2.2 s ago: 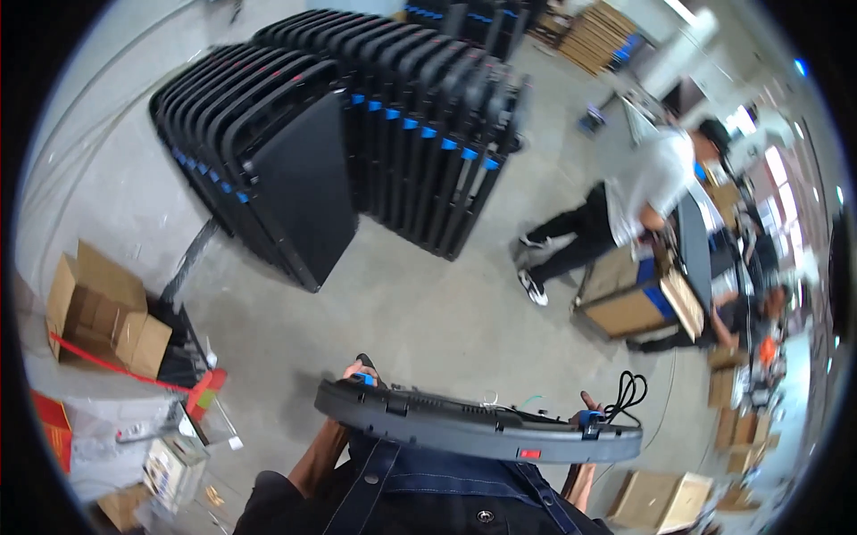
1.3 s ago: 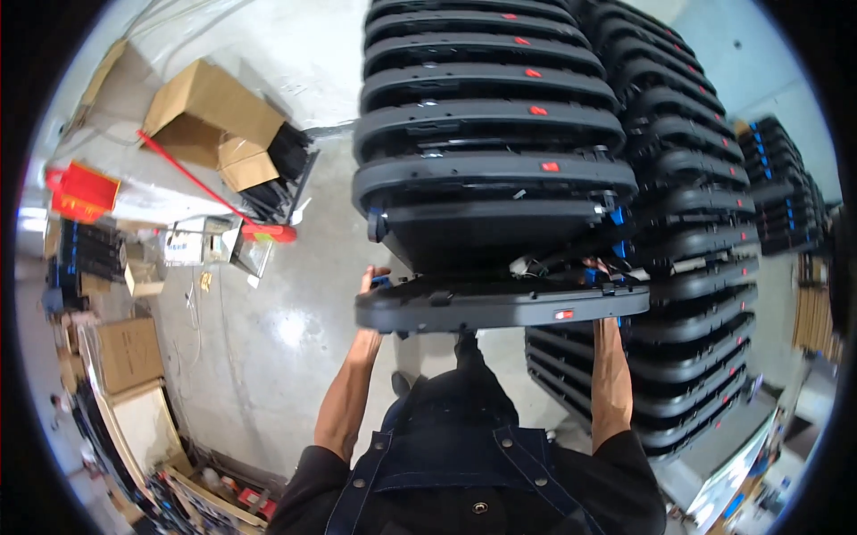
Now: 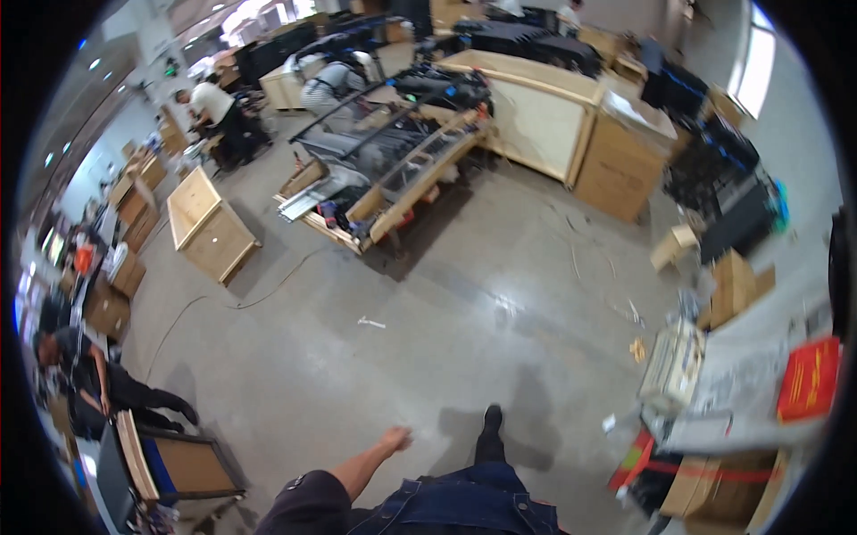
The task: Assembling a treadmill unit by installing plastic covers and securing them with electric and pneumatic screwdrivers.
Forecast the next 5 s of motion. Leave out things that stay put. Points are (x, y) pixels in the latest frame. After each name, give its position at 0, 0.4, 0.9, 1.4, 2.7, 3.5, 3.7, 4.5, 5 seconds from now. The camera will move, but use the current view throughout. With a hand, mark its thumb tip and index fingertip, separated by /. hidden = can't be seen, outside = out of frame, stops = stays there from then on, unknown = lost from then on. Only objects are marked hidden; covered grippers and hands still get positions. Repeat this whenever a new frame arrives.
black metal crossbar: hidden hidden hidden hidden (444, 135) (429, 111) (402, 95) (388, 111) hidden
left hand: (414, 429)/(414, 437) (420, 426)/(418, 427) (402, 285)/(407, 292) (416, 277)/(423, 281) (414, 146)/(422, 155) (385, 110)/(389, 112) (387, 95)/(387, 98) (352, 88)/(354, 93) (373, 104)/(374, 109)
right hand: (535, 497)/(530, 497) (542, 280)/(540, 283) (489, 254)/(491, 258) (423, 144)/(427, 148) (475, 132)/(478, 132) (474, 113)/(481, 116) (433, 93)/(431, 101) (391, 110)/(387, 112) (396, 119)/(393, 124)

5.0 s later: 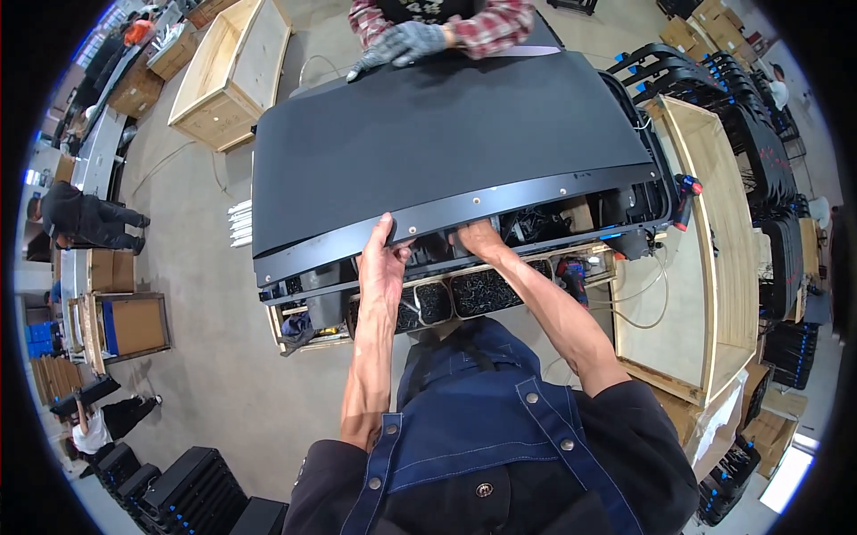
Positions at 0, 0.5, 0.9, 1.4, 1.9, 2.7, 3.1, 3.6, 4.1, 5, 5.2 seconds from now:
treadmill deck with belt and side rails: (449, 150) (437, 154) (436, 171) (431, 169) (428, 177) (476, 171) (451, 172) (464, 178) (430, 170) stops
black pneumatic screwdriver: hidden hidden hidden hidden hidden hidden (648, 248) (652, 258) (736, 293) (668, 292) (650, 266)
left hand: (386, 217)/(391, 217) (360, 250)/(377, 241) (350, 269)/(365, 272) (367, 291)/(382, 301) (344, 296)/(360, 272) (318, 270)/(334, 255) (319, 264)/(326, 261) (325, 273)/(342, 279) (390, 319)/(387, 323) (390, 304)/(386, 302) (393, 299)/(392, 294)
right hand: (455, 217)/(447, 214) (640, 176)/(630, 171) (637, 186)/(636, 201) (626, 204)/(626, 206) (634, 218)/(631, 209) (660, 233)/(656, 229) (649, 261)/(654, 259) (642, 251)/(645, 252) (746, 303)/(733, 290) (675, 274)/(673, 256) (650, 253)/(648, 226)

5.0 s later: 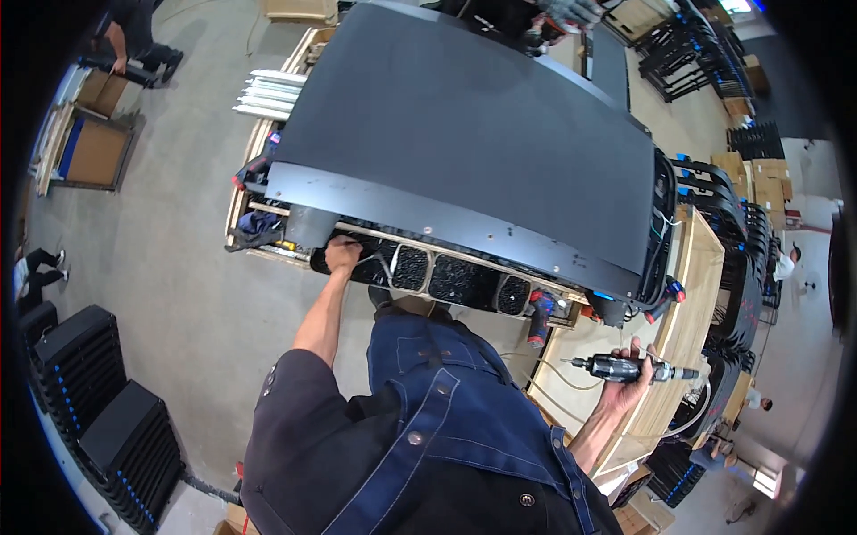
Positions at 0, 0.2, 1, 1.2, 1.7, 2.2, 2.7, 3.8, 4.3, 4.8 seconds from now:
treadmill deck with belt and side rails: (469, 140) (469, 140) (469, 140) (469, 140) (469, 140) (457, 129) (460, 123) (459, 134) stops
black pneumatic screwdriver: (624, 368) (629, 341) (602, 296) (598, 296) (575, 250) (560, 208) (558, 230) (553, 237) stops
L-shaped metal socket wrench: (378, 261) (378, 261) (378, 261) (378, 261) (378, 261) (378, 261) (378, 261) (385, 258) (396, 354) (469, 358)
black bolt: hidden (367, 254) (528, 306) (516, 294) (507, 248) (487, 244) (480, 257) hidden hidden hidden
small nut: hidden hidden hidden hidden hidden hidden hidden hidden (420, 280) (487, 319)
left hand: (355, 247)/(351, 243) (366, 246)/(367, 239) (528, 311)/(525, 300) (514, 292)/(512, 289) (455, 234)/(471, 248) (389, 198)/(393, 204) (398, 198)/(399, 201) (369, 266)/(374, 246) (400, 313)/(407, 324) (479, 326)/(470, 321)
right hand: (648, 359)/(651, 343) (644, 333)/(650, 309) (620, 277)/(616, 256) (610, 278)/(611, 256) (514, 245)/(530, 218) (506, 219)/(518, 173) (508, 231)/(523, 197) (416, 271)/(416, 262) (420, 275)/(418, 270) (501, 314)/(488, 307)

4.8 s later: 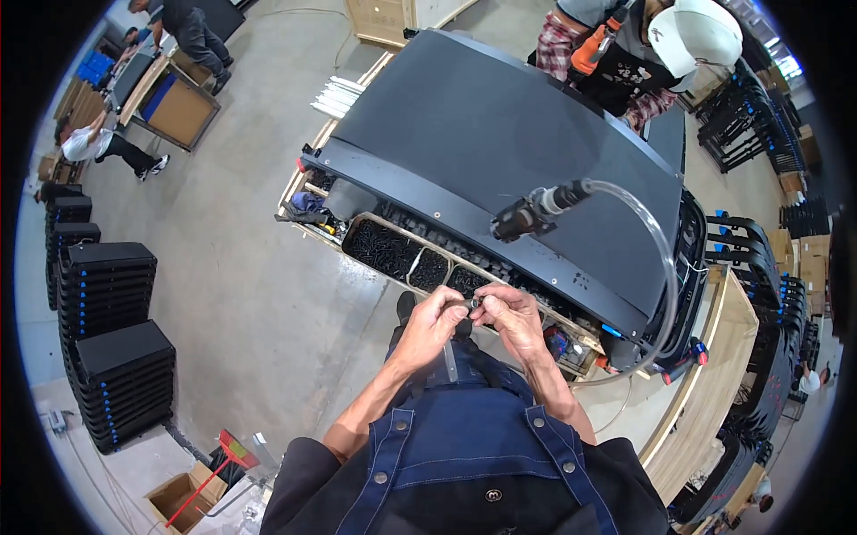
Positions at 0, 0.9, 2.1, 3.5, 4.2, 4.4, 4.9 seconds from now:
black pneumatic screwdriver: (533, 214) (533, 214) (533, 214) (538, 212) (538, 217) (537, 216) (549, 226)
L-shaped metal socket wrench: (450, 341) (462, 296) (449, 284) (483, 291) (481, 288) (484, 287) (421, 266)
small nut: (474, 304) (485, 291) (467, 278) hidden hidden hidden hidden
left hand: (464, 307)/(460, 307) (471, 297)/(464, 290) (470, 285)/(462, 279) (501, 245)/(501, 240) (500, 245)/(500, 229) (498, 246)/(502, 236) (438, 256)/(439, 249)
right hand: (488, 301)/(477, 294) (488, 297)/(486, 285) (478, 292)/(474, 281) (498, 226)/(519, 197) (502, 229)/(523, 201) (504, 227)/(527, 185) (518, 213)/(544, 190)

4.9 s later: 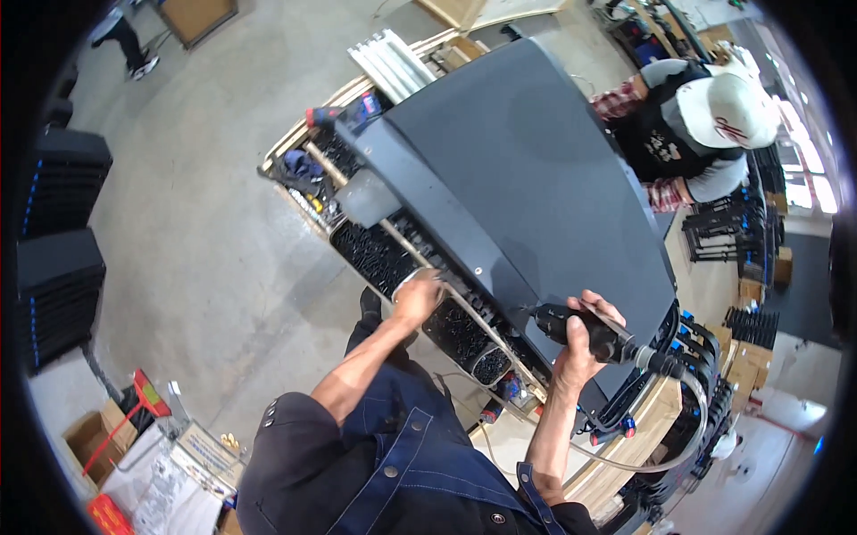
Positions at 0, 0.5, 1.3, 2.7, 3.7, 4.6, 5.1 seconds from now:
black pneumatic screwdriver: (592, 336) (635, 383) (561, 455) (562, 432) hidden hidden hidden
L-shaped metal socket wrench: (406, 284) (377, 254) stops
orange pneumatic screwdriver: hidden hidden (547, 409) (538, 429) (569, 519) (601, 472) (624, 445)
handful of small black screws: hidden hidden hidden hidden (454, 337) (546, 425) (569, 415)
left hand: (431, 282)/(432, 273) (470, 285)/(476, 291) (444, 326)/(441, 331) (430, 324)/(438, 303) (462, 330)/(464, 331) (555, 409)/(557, 415) (582, 396)/(579, 407)
right hand: (572, 314)/(601, 299) (641, 376)/(663, 360) (556, 447)/(563, 449) (531, 416)/(533, 412) (584, 526)/(589, 512) (611, 471)/(622, 464) (627, 434)/(645, 429)

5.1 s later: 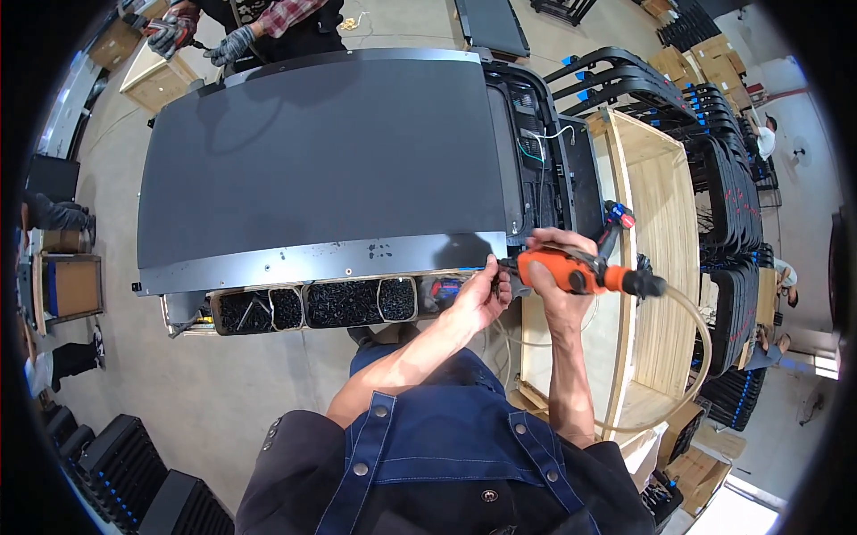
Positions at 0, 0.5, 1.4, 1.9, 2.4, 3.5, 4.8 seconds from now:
orange pneumatic screwdriver: (569, 273) (548, 252) (567, 290) (476, 299) (385, 276) (407, 287) (223, 286)
handful of small black screws: (495, 285) (475, 310) (446, 311) (377, 300) (363, 322) (308, 329) (258, 322)
left hand: (491, 253)/(499, 267) (479, 295)/(490, 298) (439, 291)/(452, 295) (369, 274)/(389, 281) (355, 300)/(371, 302) (293, 315)/(314, 313) (249, 303)/(264, 300)
right hand: (535, 264)/(560, 236) (502, 256)/(518, 229) (570, 291)/(584, 257) (433, 297)/(467, 264) (325, 278)/(325, 252) (372, 299)/(385, 254) (182, 289)/(170, 270)

